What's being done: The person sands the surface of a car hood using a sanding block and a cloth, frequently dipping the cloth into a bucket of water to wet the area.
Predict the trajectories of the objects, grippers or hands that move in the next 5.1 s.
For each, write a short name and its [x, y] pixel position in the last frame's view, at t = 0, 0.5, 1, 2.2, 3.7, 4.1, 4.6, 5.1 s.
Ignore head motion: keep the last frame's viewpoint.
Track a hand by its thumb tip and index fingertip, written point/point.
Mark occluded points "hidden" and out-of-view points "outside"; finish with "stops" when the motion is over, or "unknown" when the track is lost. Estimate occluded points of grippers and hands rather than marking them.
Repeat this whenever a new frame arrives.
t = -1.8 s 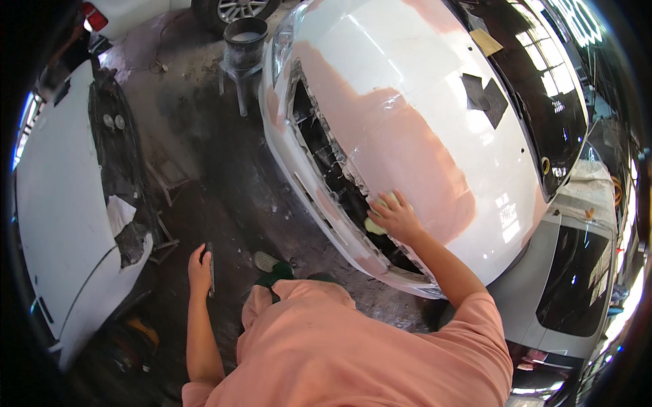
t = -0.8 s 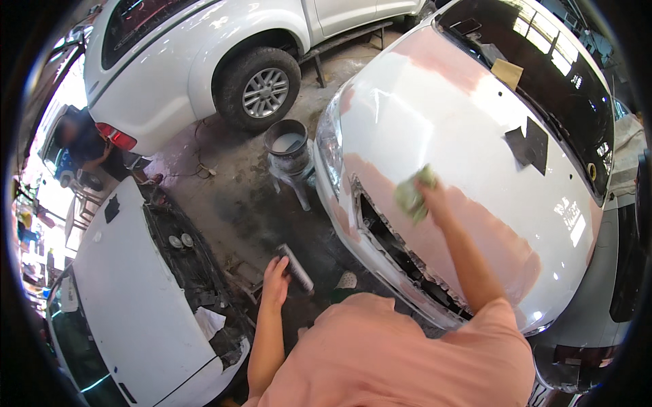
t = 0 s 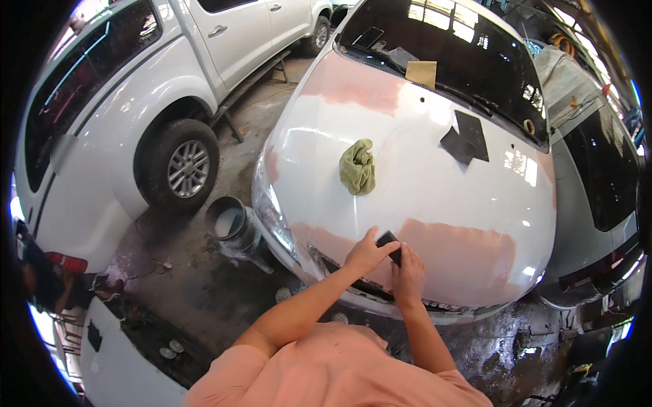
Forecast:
green cloth: [358, 168] [357, 171] [228, 227] [228, 224] [452, 210] [454, 211] [473, 216] [469, 214]
black sanding block: [392, 248] [418, 301] hidden [417, 370] [500, 268] [500, 272] [491, 274] [461, 272]
left hand: [392, 245]/[372, 227] [362, 191]/[364, 182] [230, 228]/[228, 216] [225, 230]/[224, 219] [432, 227]/[457, 205] [435, 225]/[457, 204] [459, 230]/[476, 208] [456, 228]/[472, 205]
right hand: [395, 265]/[404, 246] [407, 311]/[425, 303] [395, 381]/[406, 381] [413, 372]/[416, 374] [485, 272]/[491, 268] [482, 273]/[490, 267] [475, 278]/[485, 273] [449, 280]/[460, 274]

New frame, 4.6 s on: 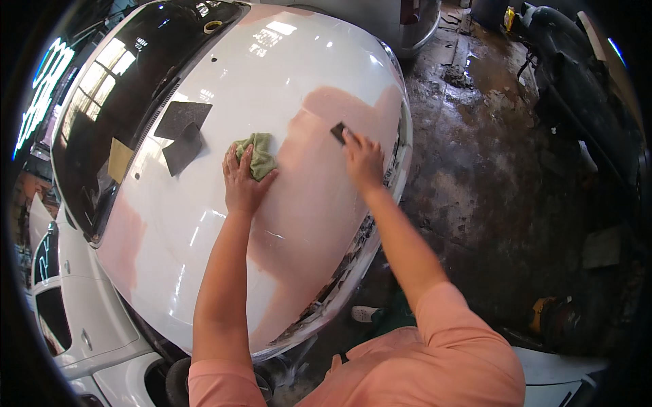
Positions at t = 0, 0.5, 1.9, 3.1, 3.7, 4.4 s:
green cloth: [257, 155] [254, 160] [243, 168] [248, 162] stops
black sanding block: [343, 135] [325, 183] [291, 218] [307, 127] [337, 150] [356, 162]
left hand: [272, 175]/[248, 147] [270, 179]/[245, 153] [260, 183]/[235, 156] [274, 206]/[232, 189] stops
right hand: [342, 159]/[339, 144] [333, 200]/[328, 185] [309, 213]/[299, 199] [320, 144]/[309, 128] [345, 163]/[335, 146] [353, 170]/[344, 153]

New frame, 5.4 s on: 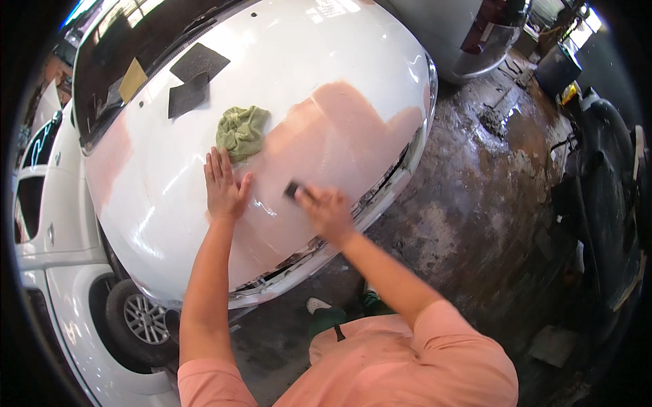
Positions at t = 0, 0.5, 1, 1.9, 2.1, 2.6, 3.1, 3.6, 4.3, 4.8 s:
green cloth: [241, 131] [241, 131] [241, 131] [265, 120] [258, 125] [261, 123] [263, 122] [257, 124] [267, 117] [263, 120]
black sanding block: [297, 192] [329, 136] [358, 129] [322, 156] [295, 181] [360, 144] [331, 143] [267, 194] [367, 143] [324, 161]
left hand: [250, 173]/[223, 147] [256, 170]/[230, 143] [264, 162]/[243, 130] [265, 128]/[263, 112] [266, 132]/[264, 111] unknown
right hand: [313, 198]/[304, 182] [325, 162]/[323, 145] [342, 154]/[343, 136] [318, 177]/[323, 161] [311, 191]/[311, 175] [349, 161]/[353, 146] [331, 165]/[332, 150] [291, 202]/[284, 186] [348, 165]/[349, 147] [327, 182]/[328, 169]

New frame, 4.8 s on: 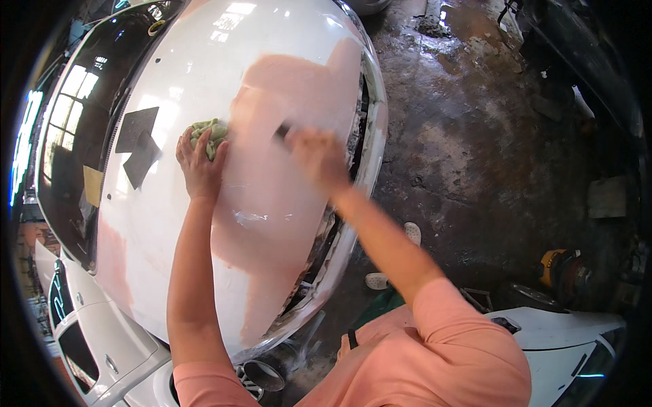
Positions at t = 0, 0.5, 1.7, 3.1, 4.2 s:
black sanding block: [286, 134] [270, 203] [250, 209] [290, 225] [206, 201]
left hand: [223, 145]/[208, 129] [221, 148]/[206, 133] [199, 258]/[177, 253] [213, 264]/[190, 260] [216, 263]/[192, 260]
right hand: [302, 152]/[294, 139] [289, 202]/[279, 192] [267, 217]/[247, 210] [300, 229]/[280, 226] [231, 208]/[212, 203]

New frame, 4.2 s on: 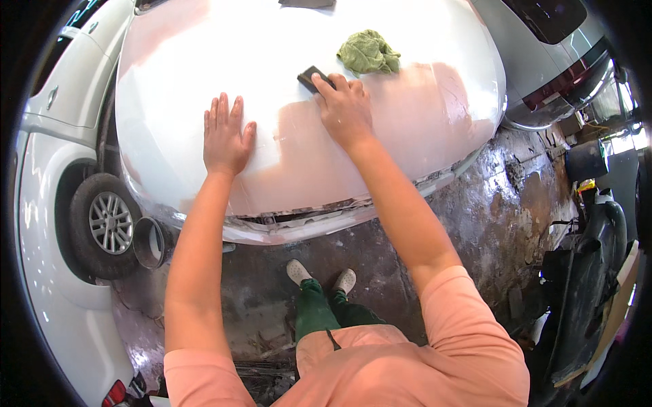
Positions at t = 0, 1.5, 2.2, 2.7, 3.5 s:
black sanding block: [318, 81] [324, 73] [369, 133] [437, 121] [409, 105]
left hand: [250, 125]/[238, 99] [249, 123]/[238, 97] [242, 131]/[230, 103] [305, 100]/[297, 58] [366, 67]/[373, 56]
right hand: [325, 109]/[319, 88] [326, 101]/[324, 78] [376, 153]/[375, 134] [418, 136]/[423, 122] [400, 131]/[404, 111]

